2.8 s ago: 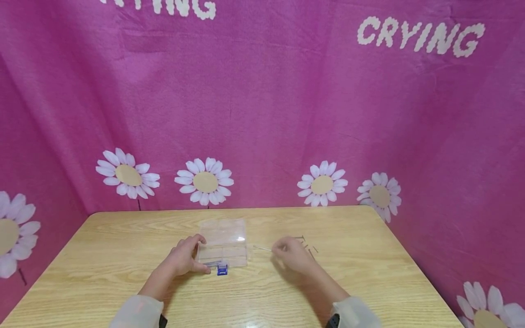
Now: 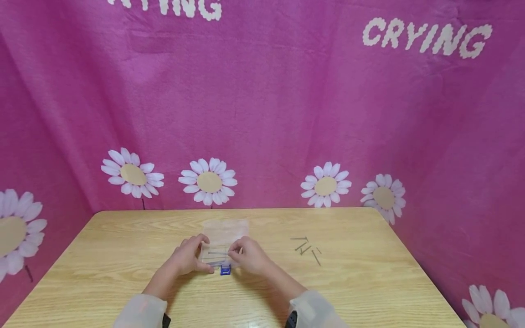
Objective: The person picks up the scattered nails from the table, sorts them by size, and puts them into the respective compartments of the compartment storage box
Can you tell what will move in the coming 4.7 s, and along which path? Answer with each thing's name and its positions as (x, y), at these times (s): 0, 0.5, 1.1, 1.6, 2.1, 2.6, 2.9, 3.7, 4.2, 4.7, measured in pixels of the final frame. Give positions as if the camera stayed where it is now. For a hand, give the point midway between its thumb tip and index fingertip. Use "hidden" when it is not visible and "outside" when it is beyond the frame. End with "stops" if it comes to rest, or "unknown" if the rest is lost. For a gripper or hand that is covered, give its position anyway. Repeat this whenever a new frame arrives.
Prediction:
right hand: (234, 250) (228, 252) (228, 253) (228, 252) (228, 253) (225, 253) (228, 251) (260, 245) (290, 244) (311, 248)

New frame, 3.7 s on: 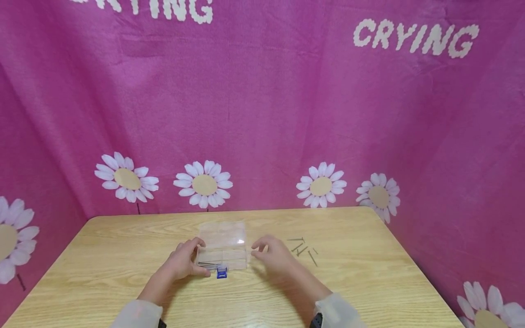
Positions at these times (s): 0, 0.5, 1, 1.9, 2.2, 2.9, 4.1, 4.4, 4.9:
silver nail: (313, 259) hidden hidden (311, 260) (310, 259) (299, 259) (274, 255) (267, 255) (256, 256)
right hand: (256, 246) (286, 245) (307, 249) (319, 260) (318, 259) (308, 256) (283, 253) (276, 253) (265, 253)

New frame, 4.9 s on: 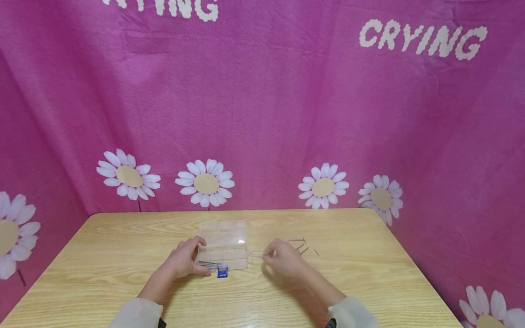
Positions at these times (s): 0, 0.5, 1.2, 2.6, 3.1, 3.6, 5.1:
silver nail: (257, 256) (247, 257) (237, 258) (231, 261) (234, 266) stops
right hand: (267, 253) (259, 253) (249, 254) (244, 257) (250, 251) (272, 248) (307, 245)

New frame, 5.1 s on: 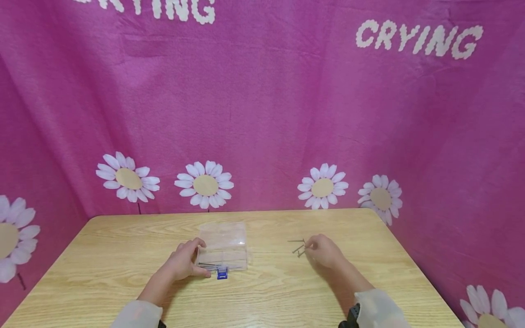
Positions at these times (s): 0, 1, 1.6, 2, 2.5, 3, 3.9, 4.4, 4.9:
silver nail: (303, 252) (302, 253) (299, 252) (293, 252) (283, 251) (270, 251) (249, 252) (241, 255) (236, 256)
right hand: (307, 245) (311, 250) (308, 248) (302, 249) (293, 250) (281, 247) (261, 249) (252, 250) (248, 251)

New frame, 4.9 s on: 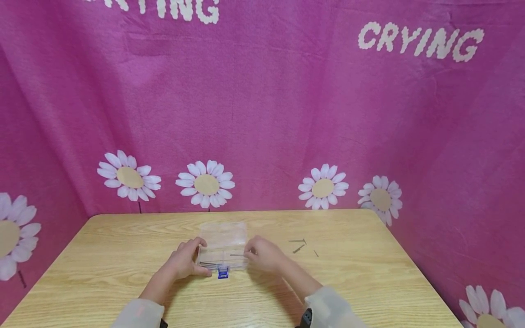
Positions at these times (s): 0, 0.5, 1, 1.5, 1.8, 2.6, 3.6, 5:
right hand: (249, 251) (245, 253) (244, 257) (244, 257) (243, 257) (253, 248) (301, 240) (303, 244)

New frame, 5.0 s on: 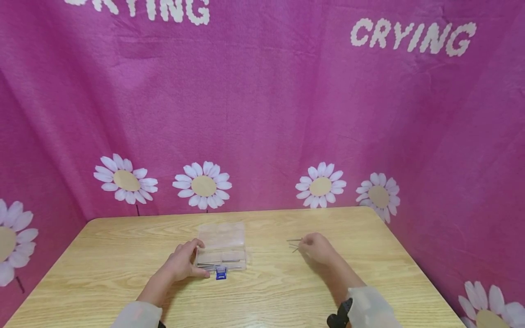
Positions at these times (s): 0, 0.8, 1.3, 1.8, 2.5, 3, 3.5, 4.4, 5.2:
silver nail: (294, 245) (279, 247) (272, 251) (265, 253) (254, 254) (243, 254) (234, 258) (228, 260) (227, 261)
right hand: (301, 243) (288, 244) (280, 248) (274, 250) (263, 250) (253, 250) (244, 255) (239, 257) (239, 257)

